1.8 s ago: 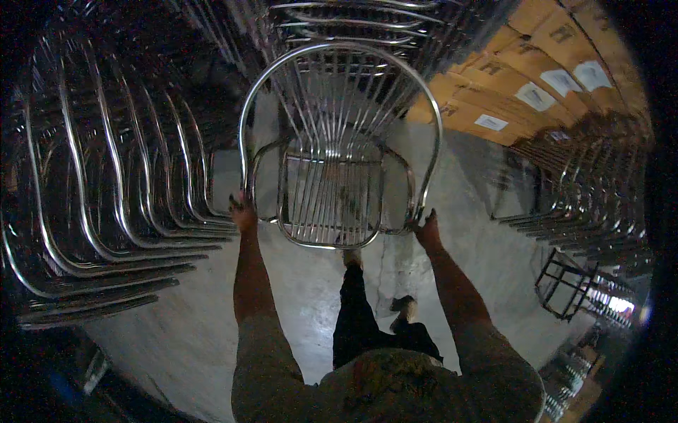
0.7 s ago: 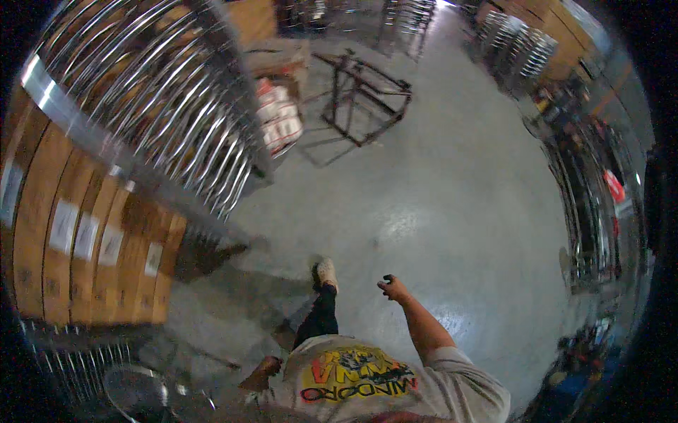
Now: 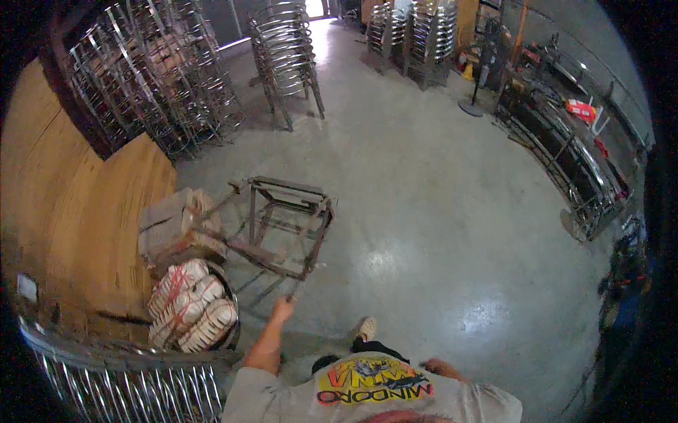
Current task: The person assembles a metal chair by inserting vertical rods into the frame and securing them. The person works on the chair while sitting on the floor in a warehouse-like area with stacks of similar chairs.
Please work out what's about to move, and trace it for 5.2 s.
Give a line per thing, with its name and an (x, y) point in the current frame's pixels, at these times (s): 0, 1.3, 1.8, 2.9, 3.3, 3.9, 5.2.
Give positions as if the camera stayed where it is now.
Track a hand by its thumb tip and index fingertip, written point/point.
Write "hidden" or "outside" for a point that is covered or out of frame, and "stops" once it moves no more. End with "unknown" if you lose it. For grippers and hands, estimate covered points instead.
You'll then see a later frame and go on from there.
left hand: (294, 298)/(286, 296) (334, 138)/(330, 144) (329, 61)/(327, 65) (308, 60)/(306, 64) (315, 62)/(318, 64) (302, 55)/(304, 57) (287, 45)/(288, 50)
right hand: (419, 365)/(420, 367) (398, 105)/(401, 110) (385, 82)/(386, 87) (310, 53)/(311, 55) (299, 46)/(301, 48) (275, 52)/(277, 54) (255, 59)/(255, 61)

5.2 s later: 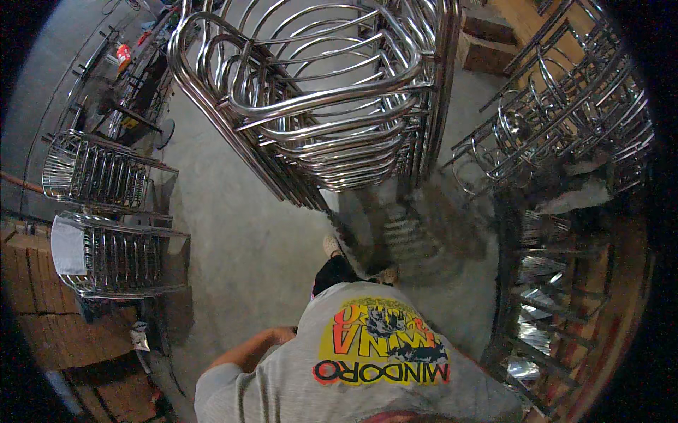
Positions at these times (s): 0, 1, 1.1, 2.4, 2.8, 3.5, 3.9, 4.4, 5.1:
bare chrome chair frame: (312, 58) (312, 58) (312, 58) (295, 8) outside (478, 417) (514, 381) (515, 318) (429, 291)
left hand: (303, 346)/(308, 341) (303, 324)/(309, 321) (302, 321)/(308, 317) (164, 49)/(185, 48) unknown
right hand: (426, 327)/(423, 330) (431, 320)/(432, 321) (430, 317)/(432, 318) outside unknown

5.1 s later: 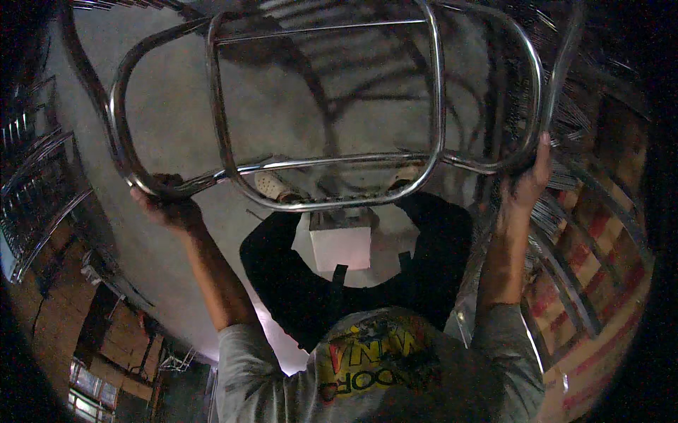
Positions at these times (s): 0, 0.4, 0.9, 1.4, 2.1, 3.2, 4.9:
bare chrome chair frame: (326, 74) (311, 43) (314, 1) (327, 20) (363, 32) (323, 48) (318, 56)
left hand: (136, 195)/(153, 177) (132, 194)/(143, 176) (115, 143)/(143, 125) (135, 180)/(162, 154) (260, 189)/(258, 190) (133, 189)/(97, 171) (132, 215)/(90, 202)
right hand: (548, 138)/(531, 128) (532, 143)/(519, 135) (527, 79)/(541, 61) (508, 109)/(544, 91) (537, 156)/(570, 152) outside unknown

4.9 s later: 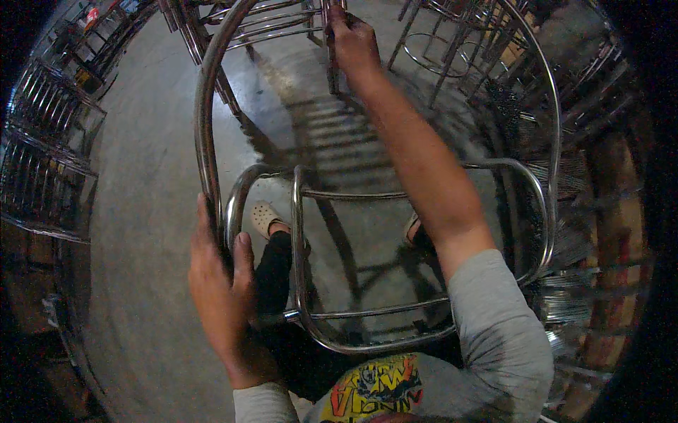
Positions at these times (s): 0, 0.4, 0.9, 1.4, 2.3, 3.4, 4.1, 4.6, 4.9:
bare chrome chair frame: (371, 194) (376, 197) (372, 196) (365, 194) (376, 197) (402, 223) (403, 191) stops
short metal tube: (335, 13) (323, 17) (337, 10) (299, 18) (307, 11) (354, 98) (483, 54) (476, 46) (499, 51)
left hand: (235, 238)/(201, 200) (237, 237)/(202, 198) (235, 239)/(201, 195) (238, 237)/(202, 194) (241, 234)/(203, 191) (282, 240)/(239, 198) (469, 79)/(459, 74) (466, 70)/(455, 61) (478, 72)/(471, 63)
right hand: (331, 19)/(327, 36) (327, 28)/(325, 42) (326, 10)/(328, 24) (298, 15)/(292, 42) (318, 22)/(321, 47) (346, 96)/(346, 97) (541, 75)/(542, 84) stops

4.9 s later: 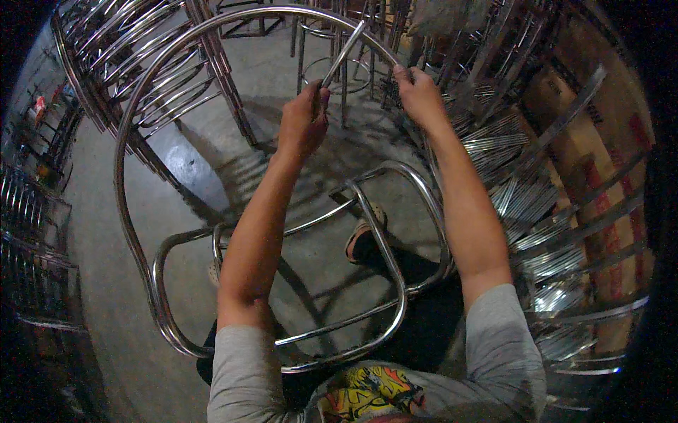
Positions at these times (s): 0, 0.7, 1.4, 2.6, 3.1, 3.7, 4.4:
short metal tube: (339, 61) (317, 64) (328, 53) (310, 60) (307, 50) (324, 55) (287, 50)
left hand: (322, 94)/(317, 87) (307, 92)/(304, 86) (325, 75)/(321, 84) (306, 80)/(306, 89) (306, 69)/(304, 77) (328, 64)/(334, 81) (287, 69)/(285, 79)

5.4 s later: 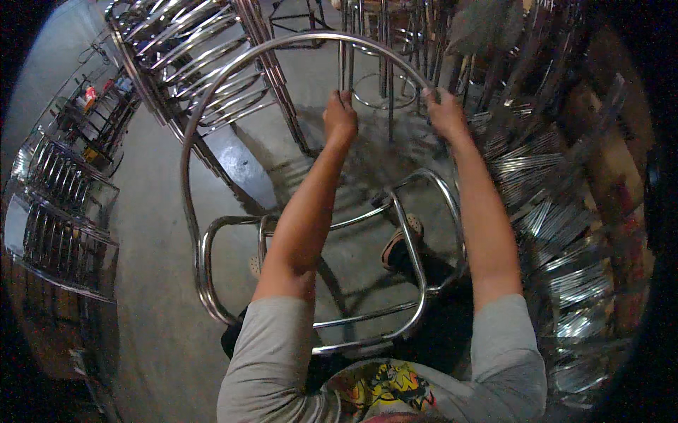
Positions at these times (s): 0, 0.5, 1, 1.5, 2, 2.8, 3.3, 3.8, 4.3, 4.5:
bare chrome chair frame: (331, 217) (330, 224) (314, 194) (316, 192) (316, 192) (316, 192) (316, 192) (316, 192) (312, 199) (314, 198)
long thin bent metal rod: hidden hidden hidden hidden (461, 130) (464, 151) (297, 282) (329, 237) (310, 207) (311, 209)
left hand: (346, 97)/(341, 102) (230, 311)/(232, 302) (275, 367)/(274, 368) (217, 345)/(217, 342) (183, 298)/(178, 294) (210, 292)/(191, 282) (260, 187)/(269, 180) (324, 236)/(304, 227) (358, 299)/(341, 294) (356, 297)/(342, 291)
right hand: (422, 92)/(437, 87) (455, 224)/(467, 204) (410, 178)/(430, 159) (476, 184)/(485, 181) (458, 131)/(466, 128) (579, 131)/(561, 115) (475, 415)/(475, 405) (385, 319)/(383, 320) (353, 270)/(354, 274) (352, 276)/(347, 275)

